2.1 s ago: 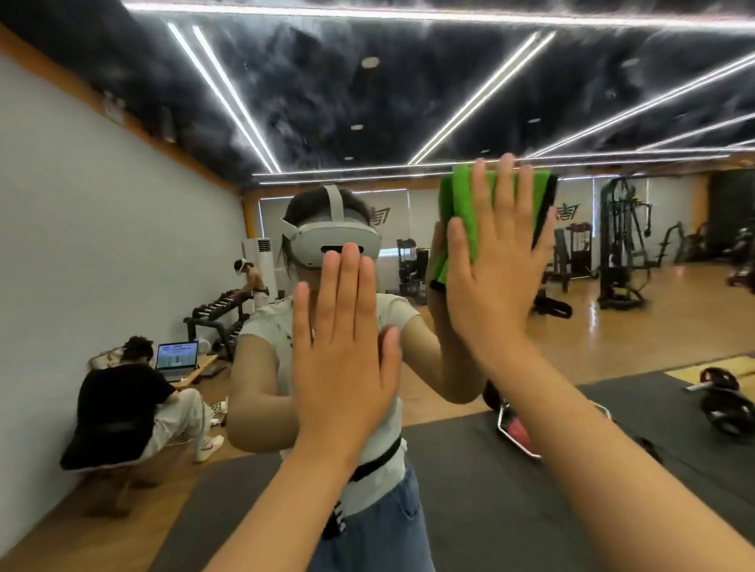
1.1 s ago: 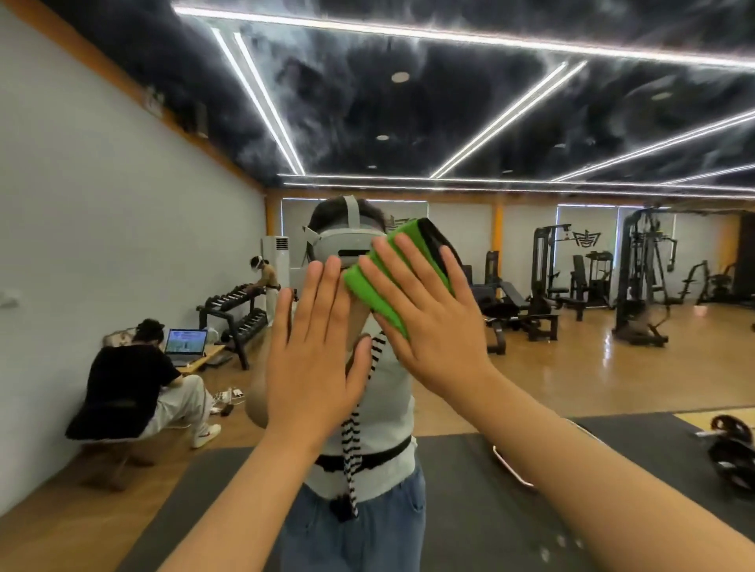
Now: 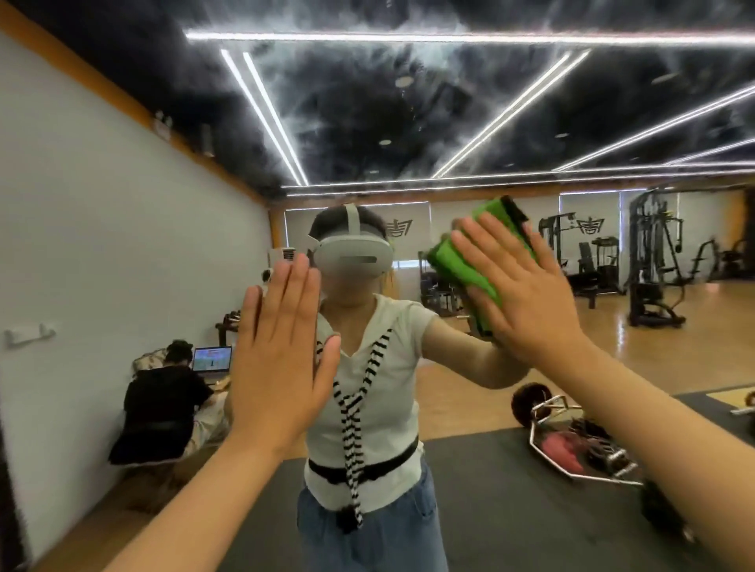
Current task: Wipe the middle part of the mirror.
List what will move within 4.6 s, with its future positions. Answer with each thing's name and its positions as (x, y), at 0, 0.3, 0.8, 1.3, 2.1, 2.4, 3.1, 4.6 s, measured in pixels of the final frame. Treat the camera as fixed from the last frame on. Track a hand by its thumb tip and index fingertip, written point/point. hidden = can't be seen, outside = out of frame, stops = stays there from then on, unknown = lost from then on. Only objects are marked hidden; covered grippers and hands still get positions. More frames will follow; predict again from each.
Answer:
green cloth with black trim: (479, 249) (386, 275) (390, 277) (381, 250) (360, 227) (355, 297) (259, 335) (141, 238)
left hand: (332, 326)/(304, 261) (333, 327)/(305, 262) (335, 325)/(306, 260) (335, 326)/(305, 262) (334, 326)/(305, 263) (318, 335)/(299, 267) (157, 309)/(115, 240) (35, 316)/outside
right hand: (467, 273)/(457, 224) (370, 310)/(354, 259) (377, 314)/(352, 271) (353, 297)/(347, 234) (344, 231)/(353, 174) (326, 330)/(333, 262) (245, 363)/(234, 305) (117, 264)/(123, 198)

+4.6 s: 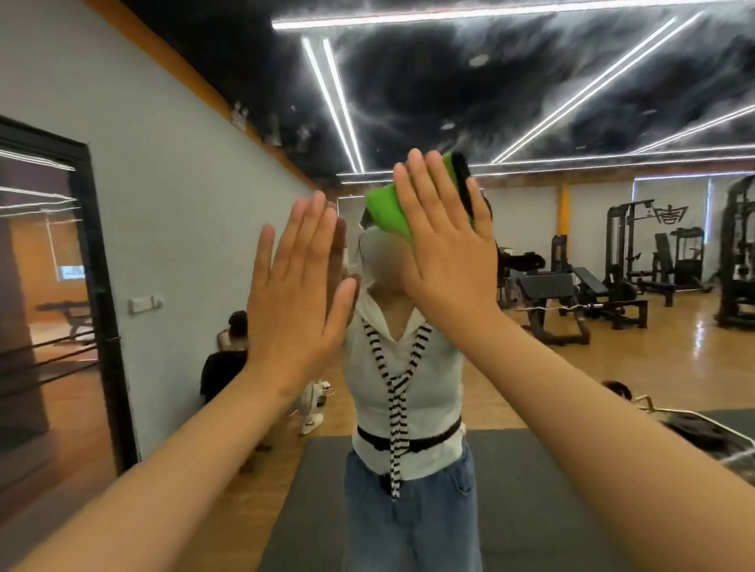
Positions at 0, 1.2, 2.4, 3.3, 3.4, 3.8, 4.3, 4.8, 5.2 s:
green cloth with black trim: (422, 200) (382, 194) (408, 243) (381, 289) (373, 289) (349, 297) (396, 150) (349, 164) (278, 230)
left hand: (348, 268)/(323, 201) (295, 289)/(278, 224) (295, 291)/(277, 226) (299, 291)/(279, 223) (290, 301)/(275, 228) (228, 281)/(207, 206) stops
right hand: (399, 225)/(409, 164) (362, 198)/(372, 141) (388, 269)/(387, 213) (351, 296)/(384, 245) (339, 295)/(375, 246) (323, 306)/(348, 251) (376, 142)/(401, 84) (328, 166)/(338, 109) (270, 261)/(244, 213)

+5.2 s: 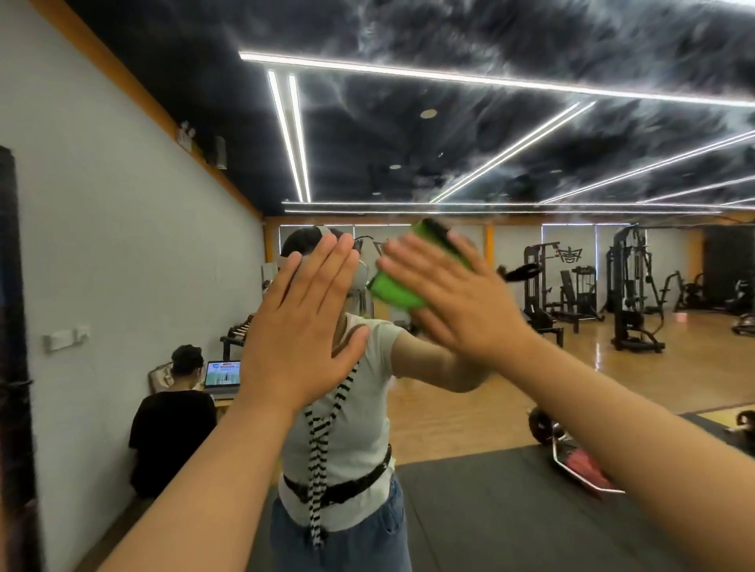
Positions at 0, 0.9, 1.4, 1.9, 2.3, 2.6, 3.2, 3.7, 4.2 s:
green cloth with black trim: (421, 267) (377, 233) (377, 246) (375, 244) (359, 221) (264, 295) (320, 242) (284, 258) (286, 245)
left hand: (363, 316)/(347, 242) (324, 297)/(296, 231) (220, 296)/(191, 224) (167, 282)/(133, 211) (176, 288)/(140, 213) (158, 286)/(140, 215) stops
right hand: (406, 296)/(385, 248) (354, 255)/(359, 200) (353, 269)/(358, 211) (354, 266)/(359, 209) (338, 217)/(348, 163) (246, 328)/(227, 278) (308, 268)/(295, 216) (274, 286)/(255, 241) (268, 268)/(263, 215)

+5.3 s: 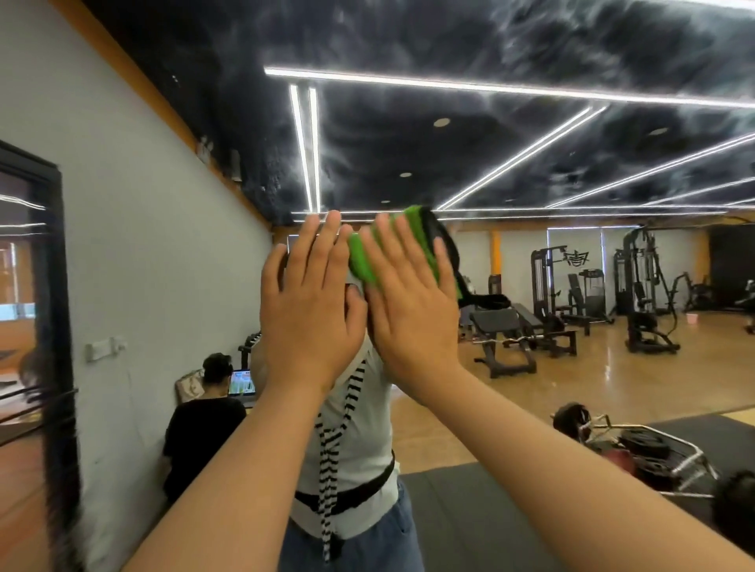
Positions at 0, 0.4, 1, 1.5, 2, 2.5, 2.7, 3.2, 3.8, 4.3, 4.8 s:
green cloth with black trim: (402, 252) (399, 268) (397, 273) (400, 270) (275, 302) (257, 298) (298, 213) (247, 189) (234, 263) (194, 326) (169, 305)
left hand: (347, 278)/(335, 220) (343, 277)/(336, 222) (312, 333)/(322, 264) (123, 302)/(98, 234) (124, 310)/(111, 238) (122, 309)/(106, 237) (122, 308)/(106, 237) (123, 309)/(108, 239) (121, 309)/(108, 239) (120, 315)/(108, 241) (113, 302)/(111, 240)
right hand: (375, 271)/(373, 221) (373, 296)/(366, 246) (373, 301)/(368, 246) (371, 301)/(363, 247) (250, 332)/(238, 279) (249, 334)/(216, 288) (277, 230)/(277, 179) (224, 212)/(223, 163) (219, 301)/(182, 258) (191, 364)/(151, 328) (137, 338)/(135, 275)

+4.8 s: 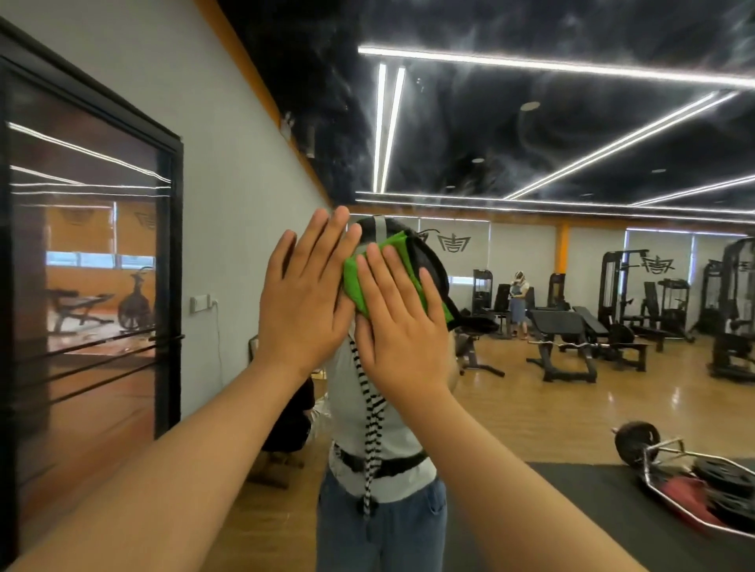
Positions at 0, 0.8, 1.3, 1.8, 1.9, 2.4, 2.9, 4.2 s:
green cloth with black trim: (394, 280) (363, 212) (342, 206) (332, 183) (272, 252) (320, 160) (230, 233) (191, 279)
left hand: (351, 272)/(349, 220) (226, 292)/(211, 225) (225, 292)/(215, 228) (225, 294)/(215, 228) (224, 295)/(215, 229) (225, 299)/(219, 233) (180, 252)/(184, 216) (235, 308)/(237, 251)
right hand: (366, 304)/(371, 252) (338, 232)/(344, 177) (324, 235)/(319, 180) (310, 210)/(309, 156) (262, 288)/(239, 238) (291, 197)/(287, 141) (195, 258)/(207, 202) (282, 257)/(282, 213)

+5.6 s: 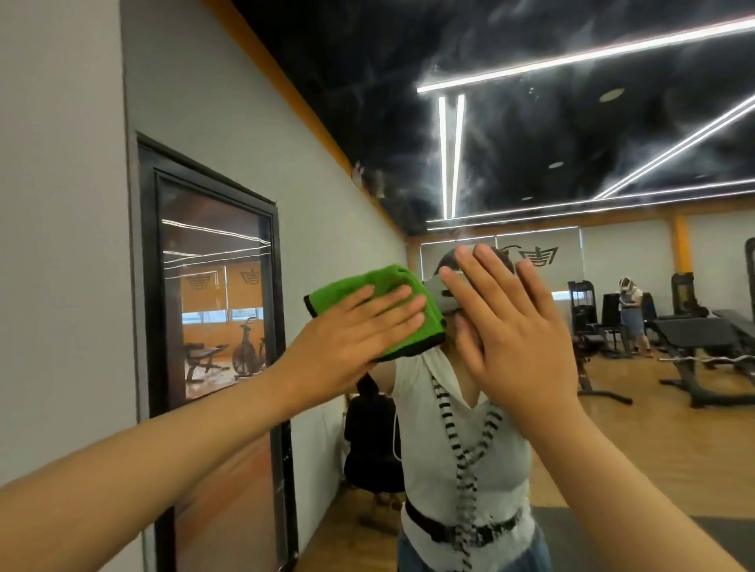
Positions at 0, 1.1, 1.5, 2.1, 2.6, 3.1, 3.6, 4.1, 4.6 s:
green cloth with black trim: (375, 313) (355, 246) (341, 250) (306, 313) (241, 285) (232, 293) (294, 227) (377, 251) (314, 365)
left hand: (383, 333)/(416, 299) (399, 260)/(402, 205) (382, 259)/(384, 208) (331, 341)/(369, 302) (276, 294)/(278, 240) (268, 301)/(250, 246) (333, 227)/(330, 176) (421, 280)/(435, 227) (337, 394)/(374, 358)

